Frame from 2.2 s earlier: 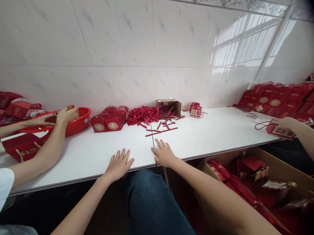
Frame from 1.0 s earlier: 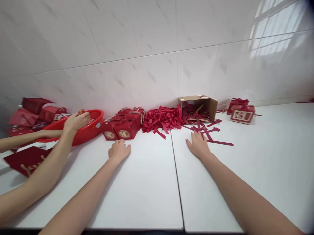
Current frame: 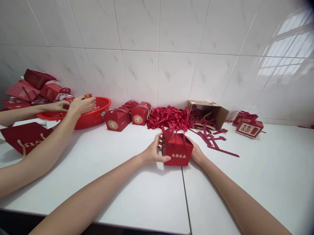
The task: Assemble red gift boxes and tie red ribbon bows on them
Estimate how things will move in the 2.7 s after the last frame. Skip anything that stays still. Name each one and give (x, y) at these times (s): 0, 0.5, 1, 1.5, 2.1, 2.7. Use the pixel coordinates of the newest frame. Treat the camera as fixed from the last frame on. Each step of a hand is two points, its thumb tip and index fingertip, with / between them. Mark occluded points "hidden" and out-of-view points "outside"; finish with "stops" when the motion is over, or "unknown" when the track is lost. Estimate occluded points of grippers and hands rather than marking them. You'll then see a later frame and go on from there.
red gift box with red cord handle: (177, 149) (170, 140) (144, 128) (144, 132) (143, 139) (159, 189)
red satin ribbon: (167, 133) (167, 133) (167, 133) (167, 132) (188, 151) hidden
left hand: (167, 157)/(164, 133) (163, 151)/(162, 129) (147, 136)/(132, 118) unknown
right hand: (184, 140)/(180, 134) (190, 137)/(178, 133) (180, 141)/(177, 139) (171, 137)/(170, 138) (196, 156)/(199, 168) unknown

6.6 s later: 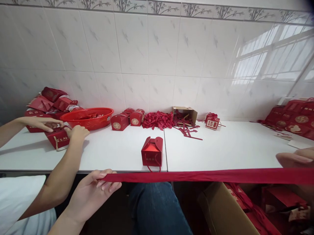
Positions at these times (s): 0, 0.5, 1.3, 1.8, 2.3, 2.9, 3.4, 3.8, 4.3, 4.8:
red gift box with red cord handle: (152, 152) (152, 152) (157, 151) (157, 153) (157, 153) (155, 152) (156, 152) (158, 155) stops
red satin ribbon: (206, 176) (202, 165) (182, 163) (173, 157) (170, 156) (162, 142) (169, 131) (159, 152) (156, 154) (153, 147)
left hand: (109, 176)/(96, 185) (126, 184)/(119, 198) (155, 143)/(158, 138) (156, 144)/(163, 142) (156, 142)/(161, 142) (156, 130)/(156, 123) (149, 138)/(146, 144) (150, 145)/(148, 146) (146, 140)/(147, 146) (140, 148)/(138, 152)

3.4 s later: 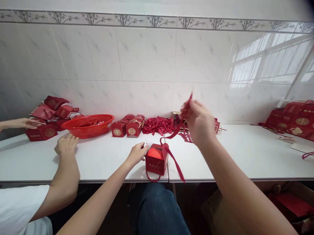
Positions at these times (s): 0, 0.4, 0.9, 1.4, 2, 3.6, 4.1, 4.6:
red gift box with red cord handle: (156, 159) (159, 162) (158, 163) (163, 163) stops
red satin ribbon: (169, 138) (159, 159) (156, 161) (154, 154) (160, 154) (162, 152) (162, 155) (173, 156)
left hand: (150, 145)/(147, 151) (150, 152)/(149, 153) (146, 147)/(147, 153) (141, 155)/(139, 160) (151, 142)/(151, 153) (156, 151)/(148, 156) (155, 152)/(148, 160) (152, 153)/(148, 162)
right hand: (189, 100)/(185, 107) (153, 143)/(155, 147) (151, 148)/(153, 152) (159, 136)/(159, 137) (165, 149)/(171, 155) (171, 149)/(178, 154) (172, 154)/(177, 160) (180, 158)/(186, 163)

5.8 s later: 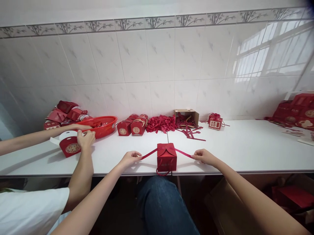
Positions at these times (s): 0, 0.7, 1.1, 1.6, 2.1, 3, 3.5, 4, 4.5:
red satin ribbon: (168, 149) (167, 146) (167, 146) (167, 144) (166, 138) (163, 127) (164, 127) (164, 147) (166, 148)
right hand: (191, 156)/(196, 159) (180, 158)/(177, 153) (192, 145)/(189, 148) (188, 126)/(188, 128) (173, 112)/(173, 114) (165, 121)/(163, 124) (170, 125)/(165, 123) (200, 139)/(200, 144) (201, 148)/(201, 150)

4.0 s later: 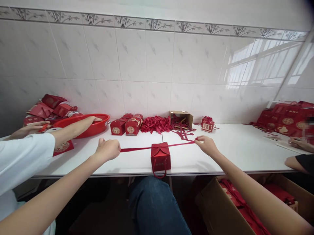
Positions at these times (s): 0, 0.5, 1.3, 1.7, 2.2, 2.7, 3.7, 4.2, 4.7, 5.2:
left hand: (118, 152)/(119, 155) (123, 158)/(124, 161) (158, 149)/(158, 142) (158, 149)/(155, 143) (158, 149)/(152, 144) (153, 149)/(149, 152) (158, 149)/(164, 148) (161, 149)/(162, 154) (162, 149)/(162, 151) (155, 151)/(155, 152)
right hand: (194, 140)/(194, 145) (195, 149)/(195, 151) (163, 153)/(159, 143) (167, 145)/(166, 140) (168, 148)/(170, 146) (177, 150)/(176, 155) (163, 149)/(164, 152) (164, 151)/(169, 150) (164, 151)/(166, 152) (172, 151)/(172, 152)

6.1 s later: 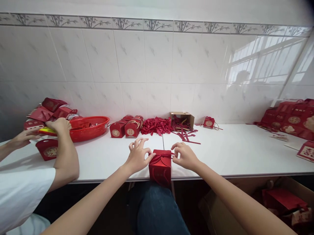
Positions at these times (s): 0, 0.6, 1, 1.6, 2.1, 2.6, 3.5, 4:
red gift box with red cord handle: (160, 167) (160, 165) (167, 166) (219, 125) stops
red satin ribbon: (161, 155) (159, 155) (166, 158) (218, 120) stops
left hand: (154, 153)/(150, 157) (153, 154)/(151, 159) (155, 154)/(153, 148) (148, 161)/(144, 154) (150, 162)/(144, 154) (153, 176)/(150, 166) (141, 150)/(137, 148) (137, 134)/(123, 131)
right hand: (175, 158)/(177, 161) (170, 169)/(171, 149) (176, 174)/(176, 145) (214, 154)/(221, 151) (215, 156)/(222, 153) (207, 166)/(209, 160) (162, 144)/(164, 140) (159, 138)/(159, 137)

